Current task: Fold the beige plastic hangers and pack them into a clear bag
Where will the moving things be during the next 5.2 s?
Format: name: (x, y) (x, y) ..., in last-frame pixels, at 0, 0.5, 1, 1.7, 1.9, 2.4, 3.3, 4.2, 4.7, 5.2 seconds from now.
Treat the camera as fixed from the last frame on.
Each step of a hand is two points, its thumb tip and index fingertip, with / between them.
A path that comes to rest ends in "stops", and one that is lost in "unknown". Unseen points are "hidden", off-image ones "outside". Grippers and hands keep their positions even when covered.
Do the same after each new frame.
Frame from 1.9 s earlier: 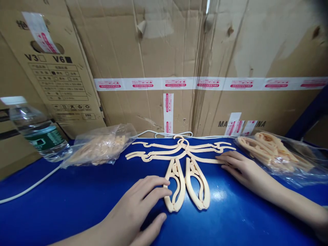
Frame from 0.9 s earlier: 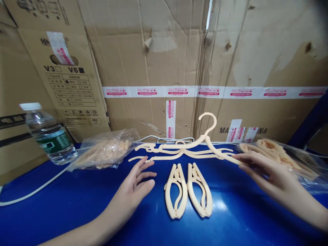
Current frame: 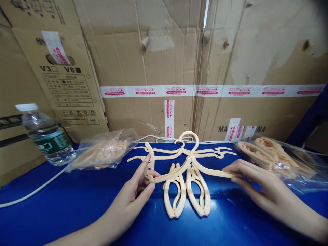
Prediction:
beige plastic folding hanger: (191, 159) (187, 163) (187, 164) (186, 161) (186, 161) (187, 163) (188, 216) (195, 207) (196, 207) (199, 212)
left hand: (152, 180)/(150, 154) (156, 177)/(161, 167) (156, 176)/(161, 167) (154, 176)/(159, 168) (153, 176)/(158, 168) (154, 176)/(158, 169) (167, 192)/(164, 169) (175, 236)/(186, 194) (176, 241)/(186, 198) outside/(194, 202)
right hand: (233, 177)/(226, 177) (233, 180)/(220, 173) (245, 181)/(224, 172) (237, 174)/(224, 166) (234, 173)/(225, 161) (232, 173)/(223, 165) (228, 241)/(205, 213) (230, 236)/(206, 198) outside/(204, 206) (243, 242)/(210, 208)

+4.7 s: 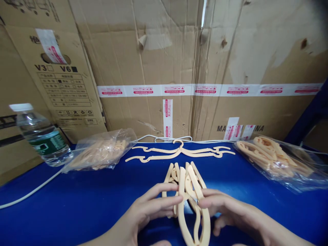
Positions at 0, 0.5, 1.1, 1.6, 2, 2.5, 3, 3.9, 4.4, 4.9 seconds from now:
beige plastic folding hanger: (197, 179) (197, 179) (197, 179) (197, 179) (191, 188) stops
beige plastic folding hanger: (194, 208) (197, 213) (219, 184) (219, 188) (213, 186) stops
left hand: (174, 243)/(183, 198) outside/(192, 203) outside/(183, 200) (170, 238)/(185, 210) outside/(190, 214) outside/(183, 202) (158, 198)/(152, 206) (160, 193)/(156, 201) (158, 196)/(148, 204) (159, 192)/(157, 199)
right hand: outside/(202, 206) (240, 243)/(207, 208) (221, 187)/(210, 170) (231, 215)/(211, 181) (225, 212)/(202, 187) (220, 208)/(199, 183) (223, 207)/(203, 182) (222, 204)/(204, 182) stops

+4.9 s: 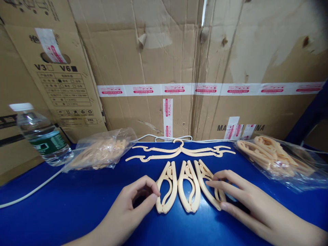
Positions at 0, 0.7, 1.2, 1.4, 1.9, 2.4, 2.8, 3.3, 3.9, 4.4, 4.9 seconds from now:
beige plastic folding hanger: (181, 151) (181, 151) (181, 151) (181, 151) (181, 151) (185, 153) (188, 152) (196, 137) (180, 160) (181, 162) (183, 163)
left hand: (159, 192)/(157, 198) (156, 187)/(158, 197) (156, 193)/(158, 201) (154, 192)/(154, 205) (156, 188)/(157, 194) (155, 187)/(156, 193) (156, 188)/(156, 193) (149, 177)/(144, 161) (158, 187)/(159, 173) (155, 181)/(158, 172) (156, 183)/(158, 173)
right hand: (222, 204)/(204, 182) (223, 203)/(205, 181) (221, 194)/(206, 174) (222, 184)/(209, 166) (221, 171)/(214, 154) (224, 164)/(218, 162) (223, 163)/(224, 166) (234, 159)/(234, 160) (230, 175)/(227, 173) (244, 180)/(221, 174) (230, 183)/(219, 172)

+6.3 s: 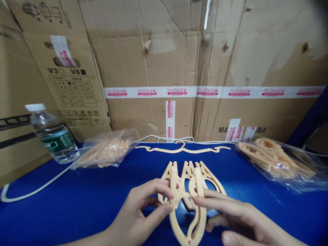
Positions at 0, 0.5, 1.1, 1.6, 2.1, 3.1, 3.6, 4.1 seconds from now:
beige plastic folding hanger: (212, 180) (212, 180) (212, 180) (212, 180) (212, 180) (212, 180) (213, 188) (211, 186)
beige plastic folding hanger: (188, 207) (193, 203) (194, 201) (206, 209) (235, 185) (236, 188) (231, 186) (229, 186)
left hand: (172, 202)/(173, 201) (171, 220)/(181, 197) (177, 222)/(185, 187) (171, 230)/(179, 181) (163, 210)/(176, 193) (166, 221)/(181, 196) outside/(192, 208) (178, 245)/(189, 206)
right hand: (223, 237)/(201, 202) (223, 231)/(203, 196) (224, 241)/(201, 197) (227, 219)/(205, 198) (233, 182)/(221, 164) (244, 222)/(219, 184) (236, 227)/(215, 180) outside/(218, 194)

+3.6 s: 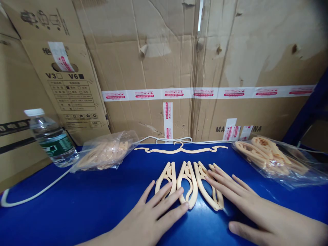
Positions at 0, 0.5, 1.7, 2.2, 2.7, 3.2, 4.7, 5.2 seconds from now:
beige plastic folding hanger: (166, 184) (165, 184) (159, 179) stops
beige plastic folding hanger: (187, 185) (186, 185) (178, 179) stops
beige plastic folding hanger: (209, 186) (207, 185) (197, 178) stops
beige plastic folding hanger: (228, 184) (225, 184) (217, 176) stops
left hand: outside/(189, 207) (177, 243)/(187, 205) outside/(182, 196) (168, 234)/(180, 194) (157, 209)/(167, 198) (157, 205)/(168, 188) (154, 185)/(156, 186) (151, 185)/(154, 184)
right hand: (233, 224)/(212, 179) (240, 242)/(215, 192) (222, 191)/(207, 176) (221, 188)/(210, 176) (224, 191)/(210, 174) (222, 190)/(208, 174) (212, 150)/(203, 148) (215, 147)/(217, 150)

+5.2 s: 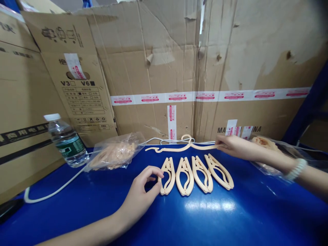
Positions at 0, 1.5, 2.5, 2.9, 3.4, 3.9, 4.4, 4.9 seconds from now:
beige plastic folding hanger: (190, 145) (193, 172) (190, 167) (197, 194) (194, 202) (201, 199) (204, 201) (204, 204)
left hand: (161, 181)/(163, 181) (164, 176)/(167, 173) (163, 171)/(164, 172) (167, 176)/(165, 171) (172, 184)/(156, 179) (181, 216)/(188, 203) (185, 230)/(196, 194) outside/(197, 193)
right hand: (217, 146)/(219, 149) (252, 174)/(229, 170) (235, 169)/(225, 161) (229, 171)/(221, 164) (229, 220)/(211, 208) (233, 229)/(209, 202) (236, 238)/(208, 201) (235, 235)/(207, 206)

